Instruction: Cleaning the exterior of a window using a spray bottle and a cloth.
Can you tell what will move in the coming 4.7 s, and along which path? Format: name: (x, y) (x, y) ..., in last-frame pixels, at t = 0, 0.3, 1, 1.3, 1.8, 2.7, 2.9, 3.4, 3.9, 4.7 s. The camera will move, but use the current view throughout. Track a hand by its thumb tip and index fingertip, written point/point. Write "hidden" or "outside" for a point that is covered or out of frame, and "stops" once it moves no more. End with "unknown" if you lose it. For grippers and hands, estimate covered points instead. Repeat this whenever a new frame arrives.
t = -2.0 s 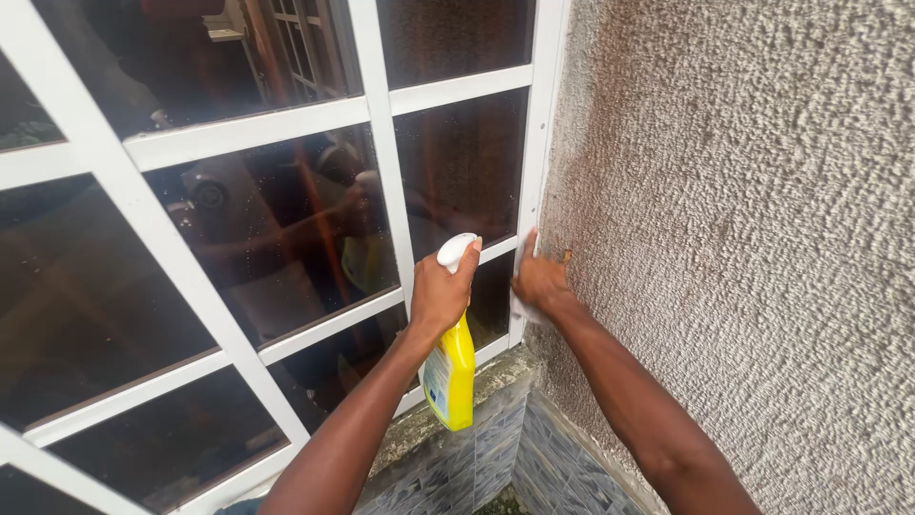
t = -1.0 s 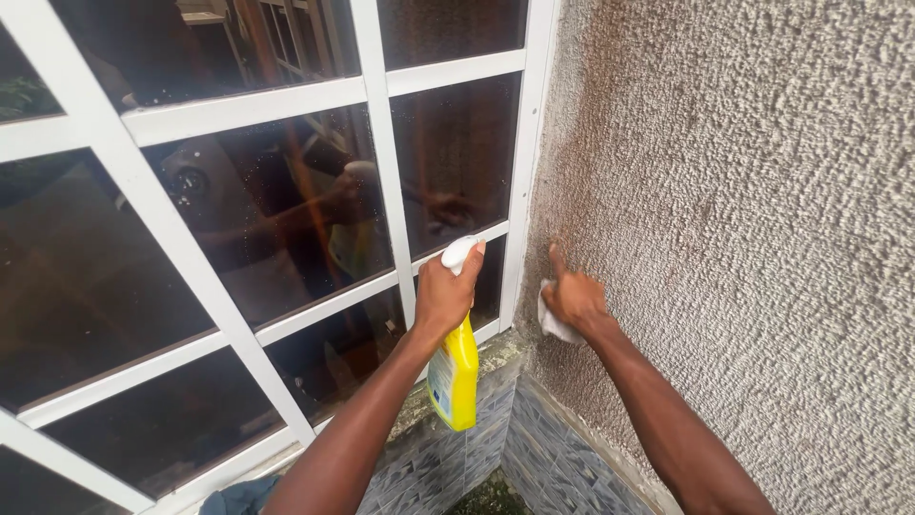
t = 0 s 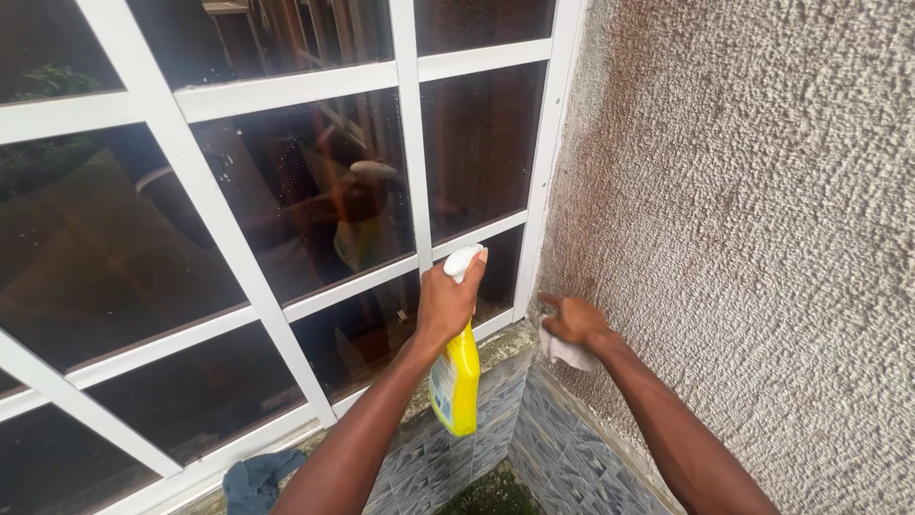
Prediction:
yellow spray bottle: (457, 358) (457, 362) (438, 381) (426, 376) (391, 409) (345, 415) (340, 415) (329, 433) (298, 486) (301, 461)
light grey cloth: (565, 349) (550, 342) (506, 346) (475, 337) (447, 358) (417, 363) (411, 365) (417, 357) (416, 344) (353, 381)
left hand: (484, 255)/(479, 279) (485, 261)/(484, 287) (460, 285)/(459, 306) (439, 283)/(438, 296) (408, 316)/(409, 323) (357, 339)/(348, 331) (348, 340)/(337, 335) (328, 353)/(318, 353) (300, 395)/(281, 394) (305, 368)/(291, 366)
right hand: (551, 321)/(545, 293) (538, 328)/(521, 302) (494, 324)/(496, 272) (460, 314)/(461, 257) (428, 337)/(423, 282) (391, 353)/(357, 332) (383, 357)/(345, 333) (390, 352)/(353, 332) (385, 331)/(351, 307) (327, 364)/(301, 333)

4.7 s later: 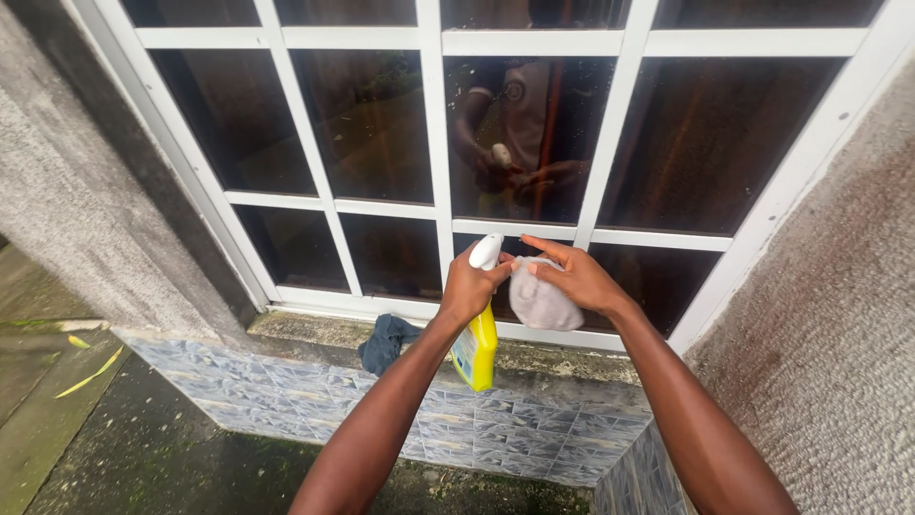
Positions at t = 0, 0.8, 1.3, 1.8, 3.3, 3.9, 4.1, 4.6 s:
yellow spray bottle: (479, 326) (492, 306) (513, 288) (547, 264) (805, 197) (797, 194) (777, 208) (737, 245)
light grey cloth: (542, 298) (531, 304) (544, 290) (582, 316) outside (902, 193) (874, 214) (871, 252)
left hand: (516, 264)/(505, 258) (511, 247)/(501, 236) (558, 238)/(553, 226) (589, 207)/(582, 205) outside outside/(885, 89) (905, 115)/(865, 113) (858, 171)/(827, 167)
right hand: (531, 271)/(523, 238) (544, 301)/(540, 284) (545, 303)/(549, 268) (598, 341)/(581, 343) outside (901, 202)/(893, 185) (886, 219)/(866, 207) (882, 266)/(868, 246)

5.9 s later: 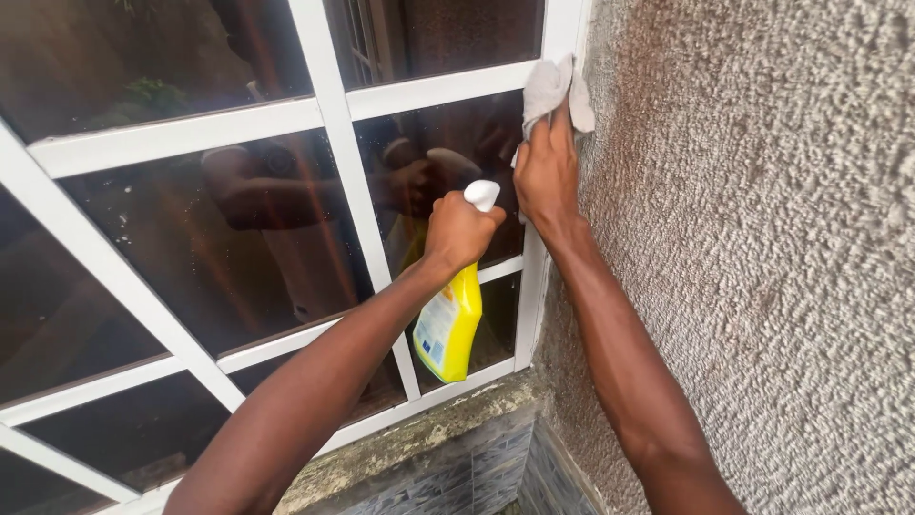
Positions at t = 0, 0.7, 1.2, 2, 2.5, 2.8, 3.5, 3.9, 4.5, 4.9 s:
yellow spray bottle: (453, 303) (442, 311) (440, 323) (440, 326) (443, 330) (460, 338) (438, 348) (430, 347) (423, 358) (420, 365)
light grey cloth: (553, 93) (548, 181) (546, 242) (546, 272) (565, 87) (568, 157) (526, 274) (497, 291) (531, 259) (529, 249)
left hand: (496, 211)/(481, 216) (485, 217)/(471, 223) (481, 232)/(471, 237) (483, 238)/(470, 240) (483, 241)/(472, 253) (499, 247)/(489, 262) (476, 256)/(470, 269) (464, 255)/(457, 264) (458, 266)/(452, 280) (453, 271)/(446, 286)
right hand: (526, 144)/(539, 106) (512, 223)/(540, 179) (516, 271)/(540, 247) (559, 274)/(559, 246) (565, 135)/(558, 93) (561, 205)/(559, 165) (517, 266)/(540, 266) (506, 257)/(516, 268) (525, 266)/(542, 254) (523, 238)/(539, 236)

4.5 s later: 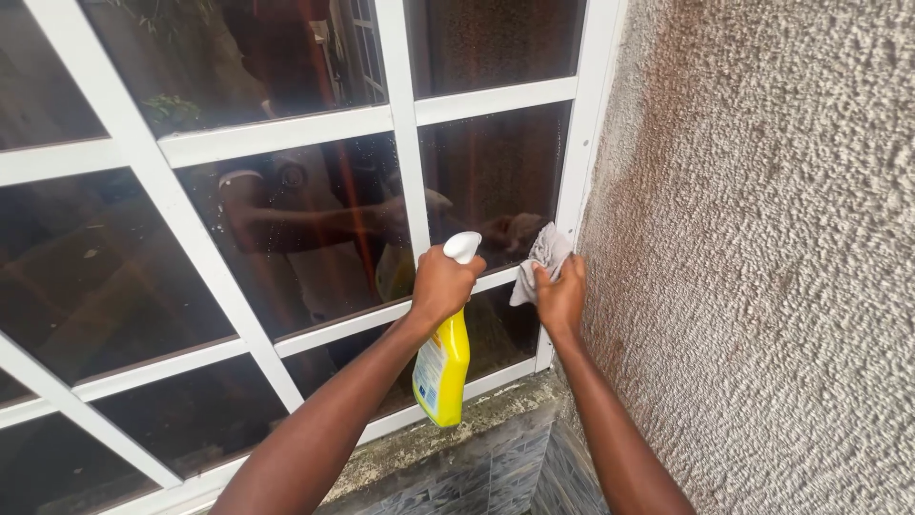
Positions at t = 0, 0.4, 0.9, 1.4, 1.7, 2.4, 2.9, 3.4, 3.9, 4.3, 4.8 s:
yellow spray bottle: (445, 348) (443, 354) (431, 353) (411, 312) (403, 315) (416, 358) (435, 386) (449, 384) (438, 403) (425, 409) (424, 408)
light grey cloth: (542, 259) (540, 249) (550, 154) (469, 162) (458, 183) (476, 266) (526, 265) (519, 269) (506, 280) (538, 250) (540, 248)
left hand: (477, 261)/(471, 275) (473, 264)/(466, 279) (457, 261)/(452, 275) (421, 215)/(423, 226) (410, 214)/(413, 229) (425, 260)/(428, 275) (449, 286)/(447, 305) (457, 284)/(457, 300) (443, 301)/(443, 314) (431, 307)/(433, 322) (435, 307)/(434, 318)
right hand: (536, 265)/(552, 255) (535, 239)/(549, 237) (534, 162)/(559, 147) (464, 196)/(464, 175) (466, 219)/(438, 186) (494, 297)/(461, 280) (545, 293)/(527, 286) (521, 286)/(517, 267) (521, 274)/(507, 263) (536, 260)/(571, 252) (539, 268)/(554, 240)

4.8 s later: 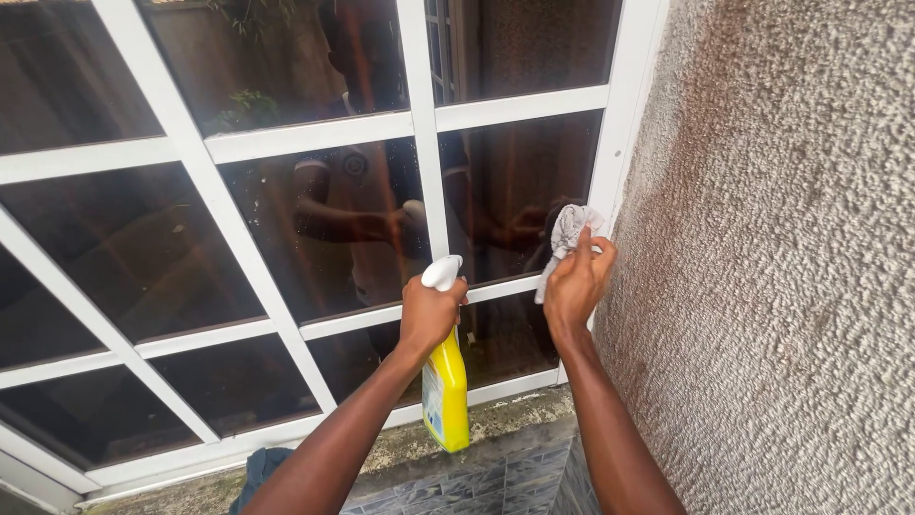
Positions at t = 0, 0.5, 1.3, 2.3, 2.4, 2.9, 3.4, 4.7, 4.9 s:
yellow spray bottle: (445, 370) (451, 363) (445, 365) (432, 370) (432, 370) (433, 367) (438, 367) (442, 338) (441, 342)
light grey cloth: (573, 233) (550, 227) (501, 207) (557, 191) (568, 163) (446, 167) (561, 136) (530, 142) (558, 117)
left hand: (463, 279)/(462, 290) (470, 274)/(469, 290) (460, 275)/(461, 285) (442, 278)/(444, 293) (442, 277)/(443, 289) (436, 275)/(439, 286) (437, 272)/(440, 277) (442, 241)/(444, 250) (442, 244)/(444, 256)
right hand: (571, 253)/(588, 226) (540, 246)/(562, 222) (520, 237)/(506, 197) (552, 214)/(562, 176) (562, 181)/(582, 142) (457, 198)/(442, 151) (557, 161)/(561, 119) (543, 154)/(549, 114) (558, 134)/(573, 97)

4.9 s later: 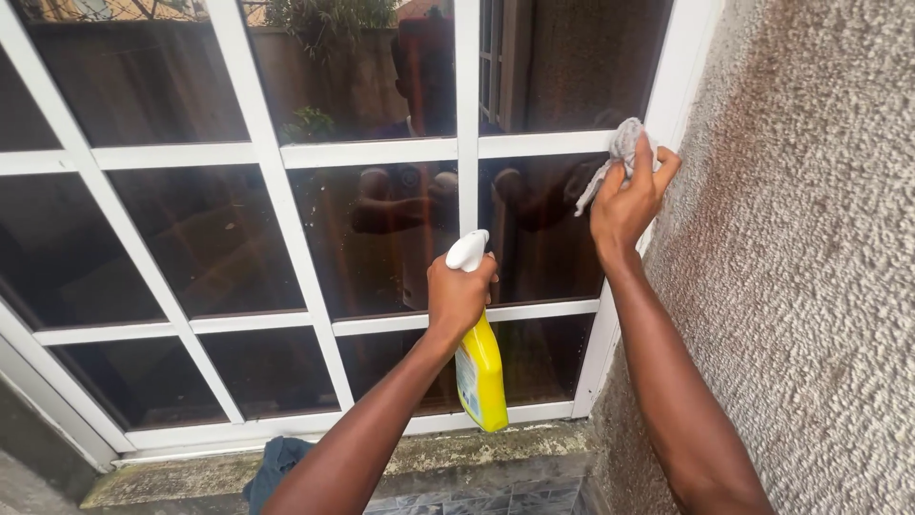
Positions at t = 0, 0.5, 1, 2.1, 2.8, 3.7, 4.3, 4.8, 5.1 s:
yellow spray bottle: (479, 348) (505, 341) (497, 349) (429, 337) (423, 331) (420, 337) (420, 333) (418, 331) (406, 337)
light grey cloth: (619, 150) (636, 160) (644, 170) (461, 134) (468, 231) (475, 190) (523, 173) (472, 141) (458, 152)
left hand: (492, 255)/(492, 267) (517, 250)/(518, 260) (512, 258)/(511, 266) (437, 249)/(439, 255) (434, 243)/(440, 250) (431, 247)/(436, 257) (434, 244)/(438, 252) (428, 242)/(434, 249) (414, 246)/(420, 252)
right hand: (617, 166)/(637, 133) (631, 185)/(650, 146) (645, 165)/(665, 140) (481, 157)/(455, 122) (490, 257)/(461, 222) (489, 183)/(487, 161) (532, 157)/(538, 138) (488, 157)/(481, 133) (466, 172)/(459, 148)

